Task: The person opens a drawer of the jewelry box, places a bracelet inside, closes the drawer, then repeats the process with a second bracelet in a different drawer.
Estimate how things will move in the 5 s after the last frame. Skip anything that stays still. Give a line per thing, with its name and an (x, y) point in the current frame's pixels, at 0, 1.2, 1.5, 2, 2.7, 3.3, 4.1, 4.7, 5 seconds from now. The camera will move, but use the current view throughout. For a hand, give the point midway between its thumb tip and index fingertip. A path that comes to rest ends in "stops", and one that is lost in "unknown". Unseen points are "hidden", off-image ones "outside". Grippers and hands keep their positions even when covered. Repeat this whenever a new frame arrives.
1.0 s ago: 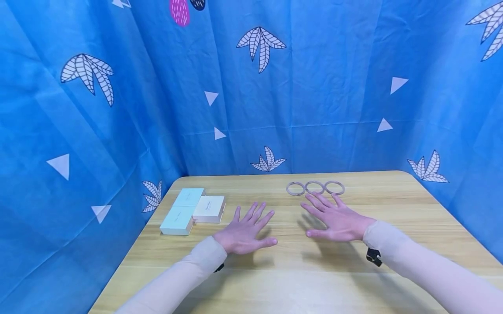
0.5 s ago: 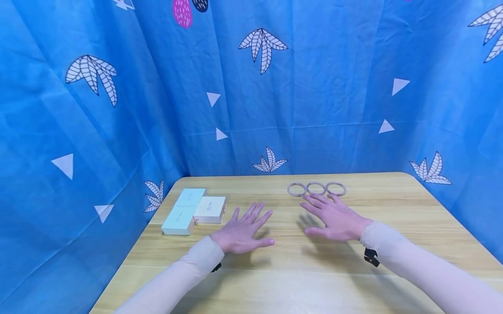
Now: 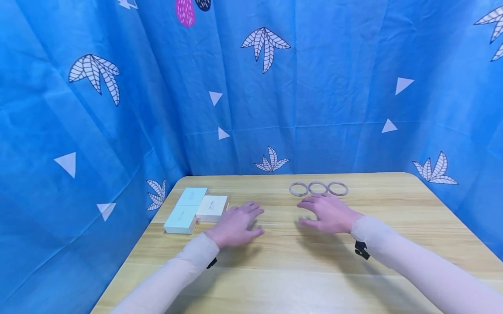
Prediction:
left hand: (261, 220) (216, 204) (211, 206) (207, 208) stops
right hand: (295, 214) (270, 211) (266, 211) (256, 210) (244, 207) (229, 205) (217, 207) stops

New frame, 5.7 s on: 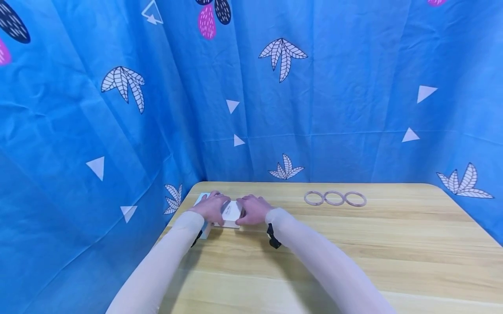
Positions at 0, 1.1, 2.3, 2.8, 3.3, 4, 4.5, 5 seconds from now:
white jewelry box with sliding drawer: (232, 214) (250, 208) (276, 214) (290, 217) (299, 221) (310, 225) (316, 227) (319, 227)
left hand: (224, 214) (245, 208) (271, 214) (283, 217) (293, 222) (303, 226) (309, 227) (313, 228)
right hand: (232, 213) (254, 207) (280, 212) (293, 215) (304, 218) (314, 223) (321, 225) unknown

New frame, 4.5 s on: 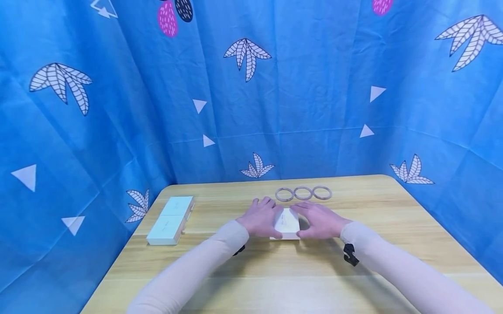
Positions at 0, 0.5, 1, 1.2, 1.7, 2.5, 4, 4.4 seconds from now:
white jewelry box with sliding drawer: (286, 223) (289, 222) (292, 222) (294, 222) (297, 222) (294, 225) (293, 225) (290, 222)
left hand: (280, 224) (284, 224) (286, 223) (288, 224) (291, 224) (289, 225) (290, 211) (288, 208)

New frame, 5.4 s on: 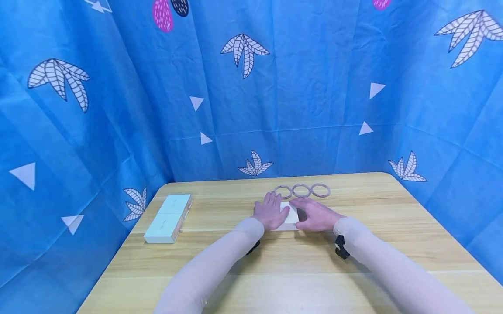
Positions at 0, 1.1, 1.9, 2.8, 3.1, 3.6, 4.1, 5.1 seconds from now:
right hand: (290, 213) (289, 213) (293, 209) (293, 214) (294, 215) (297, 215) (299, 216) (305, 216)

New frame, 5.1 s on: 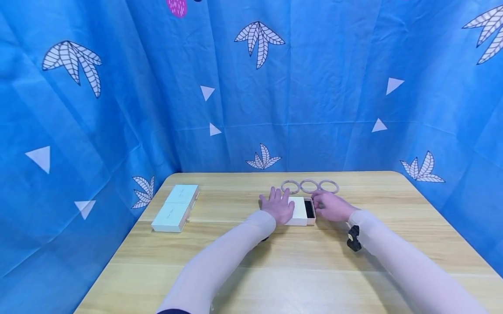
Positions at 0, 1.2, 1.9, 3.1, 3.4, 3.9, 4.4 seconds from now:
right hand: (314, 212) (324, 213) (328, 213) (323, 197) (323, 192) stops

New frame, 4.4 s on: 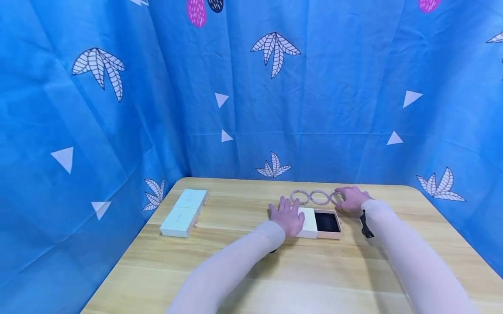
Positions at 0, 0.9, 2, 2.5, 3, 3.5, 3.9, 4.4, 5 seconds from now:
pale purple bangle bracelet: (339, 199) (339, 199) (338, 200) (337, 200) (338, 202) (339, 205) (340, 208) (337, 212) (333, 217)
right hand: (332, 200) (332, 199) (329, 199) (328, 200) (330, 201) (331, 205) (332, 208) (329, 212) (326, 216)

